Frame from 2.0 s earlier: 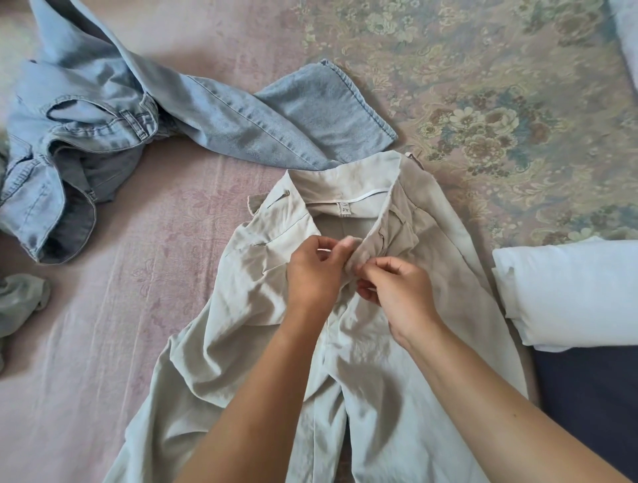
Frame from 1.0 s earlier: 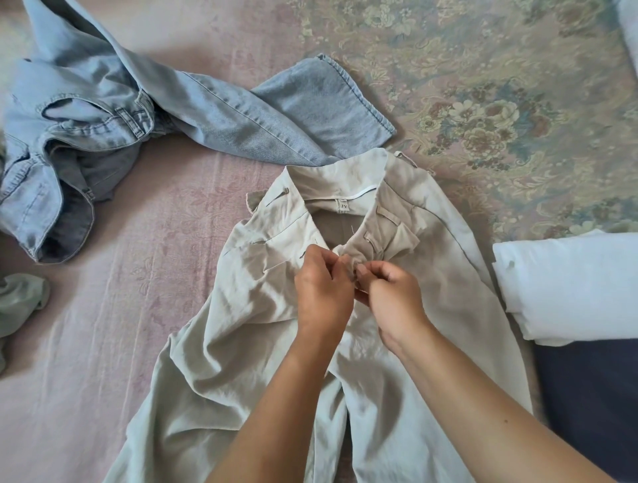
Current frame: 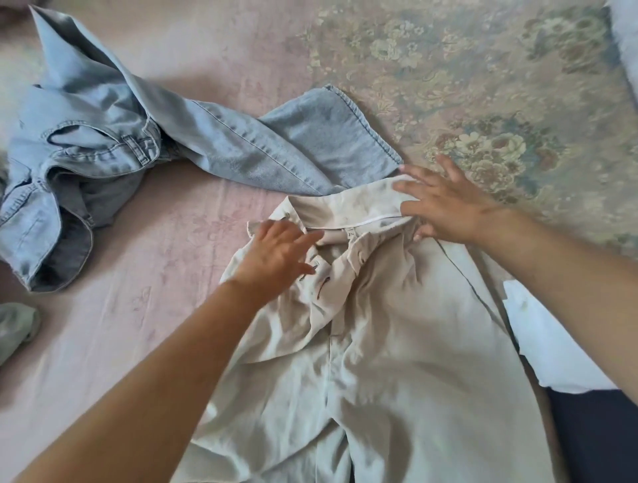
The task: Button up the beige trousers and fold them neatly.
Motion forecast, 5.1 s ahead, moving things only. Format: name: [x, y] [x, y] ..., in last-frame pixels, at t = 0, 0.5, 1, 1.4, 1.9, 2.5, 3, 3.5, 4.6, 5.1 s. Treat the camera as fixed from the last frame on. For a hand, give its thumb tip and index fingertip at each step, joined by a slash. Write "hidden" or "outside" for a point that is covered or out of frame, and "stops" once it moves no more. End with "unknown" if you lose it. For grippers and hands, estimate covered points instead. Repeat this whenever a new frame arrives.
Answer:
beige trousers: [344, 354] [344, 345] [335, 445] hidden hidden hidden hidden hidden hidden hidden
left hand: [309, 276]/[321, 231] [260, 222]/[263, 206] [95, 149]/[52, 83] unknown
right hand: [417, 239]/[403, 213] [448, 212]/[453, 176] [599, 183]/outside unknown

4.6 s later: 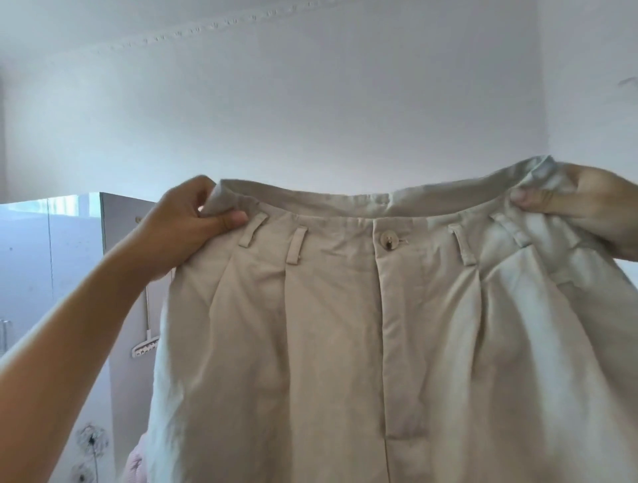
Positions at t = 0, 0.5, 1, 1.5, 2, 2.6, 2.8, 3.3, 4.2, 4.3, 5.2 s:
beige trousers: [389, 349] outside outside outside outside outside outside outside outside outside outside
left hand: [254, 212]/[229, 206] [310, 414]/[297, 414] outside outside/[334, 476] outside outside outside outside outside outside unknown
right hand: [528, 201]/[502, 194] [448, 419]/[477, 417] outside outside outside outside outside outside outside outside outside

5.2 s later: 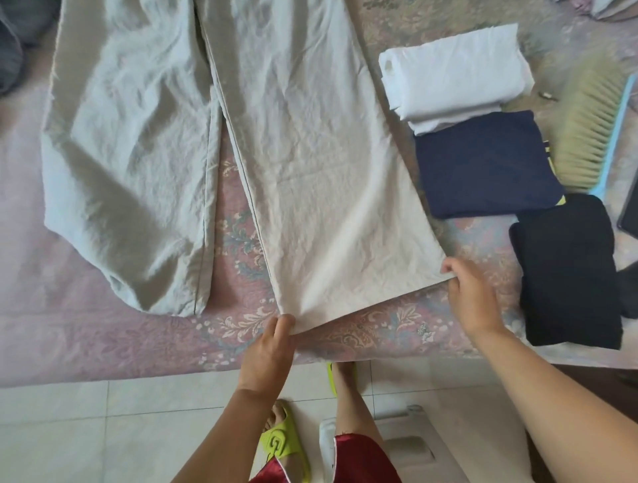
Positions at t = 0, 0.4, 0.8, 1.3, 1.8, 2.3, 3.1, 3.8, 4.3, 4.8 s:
beige trousers: [234, 129] [236, 124] [241, 124] [219, 101] [168, 93] [193, 91] [100, 75] [56, 120] [130, 136] [111, 76]
left hand: [281, 367]/[293, 332] [318, 329]/[310, 327] [333, 299]/[323, 256] [159, 311]/[163, 264] [74, 193]/[42, 154] [124, 232]/[121, 188] outside outside outside outside
right hand: [457, 282]/[444, 270] [434, 286]/[423, 263] [365, 276]/[376, 229] [241, 320]/[227, 270] [198, 199]/[202, 190] [224, 216]/[228, 191] [145, 246]/[153, 233] [158, 366]/[154, 353] [177, 379]/[174, 360] [159, 230]/[154, 235]

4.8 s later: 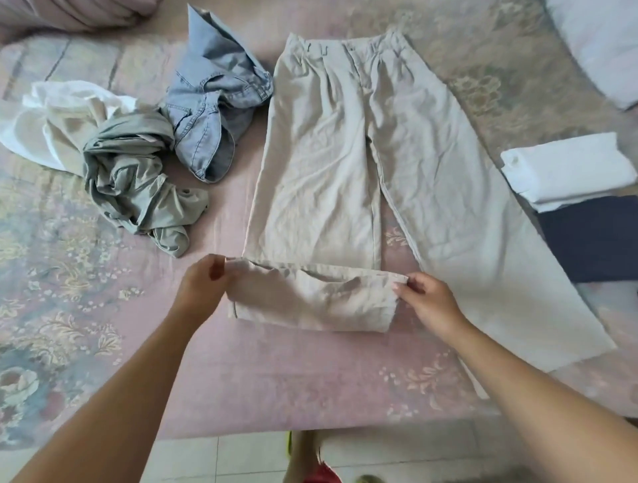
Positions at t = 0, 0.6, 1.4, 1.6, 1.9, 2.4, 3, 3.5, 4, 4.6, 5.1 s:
beige trousers: [379, 184] [365, 157] [364, 167] [365, 161] [375, 162] [387, 178] [404, 196] [419, 168] [385, 170] [380, 167] [375, 167]
left hand: [232, 277]/[231, 276] [253, 188]/[253, 194] [305, 229]/[303, 204] [306, 221]/[301, 198] [307, 264]/[294, 245] [463, 403]/[478, 327] [474, 373]/[479, 357] [480, 308]/[490, 304] [409, 213]/[397, 207] [390, 189]/[385, 192] [465, 279]/[457, 243]
right hand: [392, 293]/[394, 297] [376, 219]/[379, 228] [345, 217]/[352, 194] [340, 238]/[350, 217] [370, 290]/[375, 264] [536, 372]/[503, 319] [594, 330]/[560, 311] [572, 266]/[562, 274] [496, 179]/[494, 169] [493, 158]/[490, 153] [480, 233]/[472, 209]

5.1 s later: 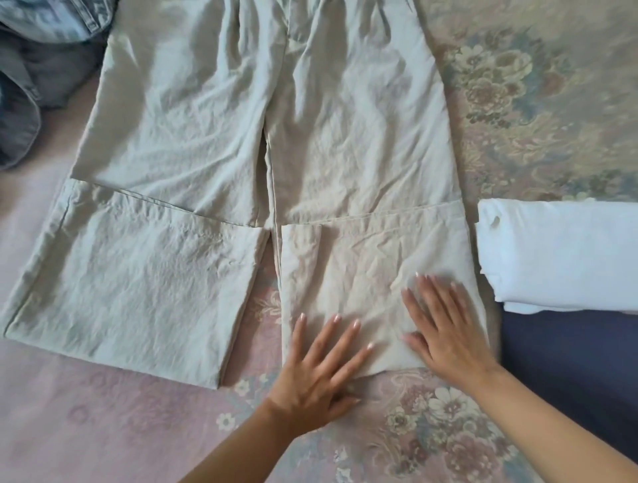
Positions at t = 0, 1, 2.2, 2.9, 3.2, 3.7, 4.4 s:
beige trousers: [274, 184] [266, 196] [267, 197] [267, 188] [258, 187] [230, 182] [309, 188]
left hand: [358, 392]/[364, 336] [302, 309]/[296, 271] [322, 294]/[316, 251] [31, 311]/outside [2, 306]/[2, 319] outside [279, 381]/[248, 317]
right hand: [401, 329]/[404, 285] [438, 303]/[423, 274] [375, 283]/[380, 245] [237, 425]/[269, 342] [281, 412]/[286, 331] [231, 353]/[258, 310] [365, 305]/[339, 303]

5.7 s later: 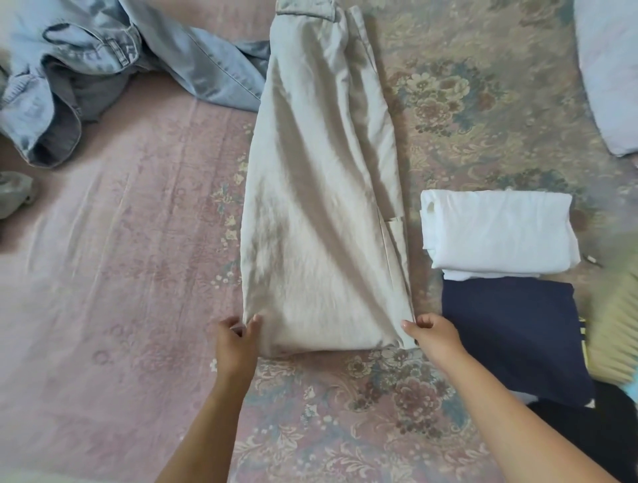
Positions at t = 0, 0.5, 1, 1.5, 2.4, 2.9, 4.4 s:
beige trousers: [324, 194] [292, 233] [295, 236] [298, 231] [313, 219] [318, 173] [337, 173]
left hand: [258, 315]/[248, 321] [201, 372]/[183, 379] [310, 315]/[308, 296] [339, 256]/[326, 247] [322, 216]/[317, 190] [315, 196]/[316, 165] [315, 191]/[319, 163]
right hand: [401, 320]/[411, 332] [357, 391]/[368, 399] [363, 302]/[365, 299] [366, 291]/[368, 296] [374, 225]/[373, 227] [349, 81]/[361, 86] [379, 78]/[387, 72]

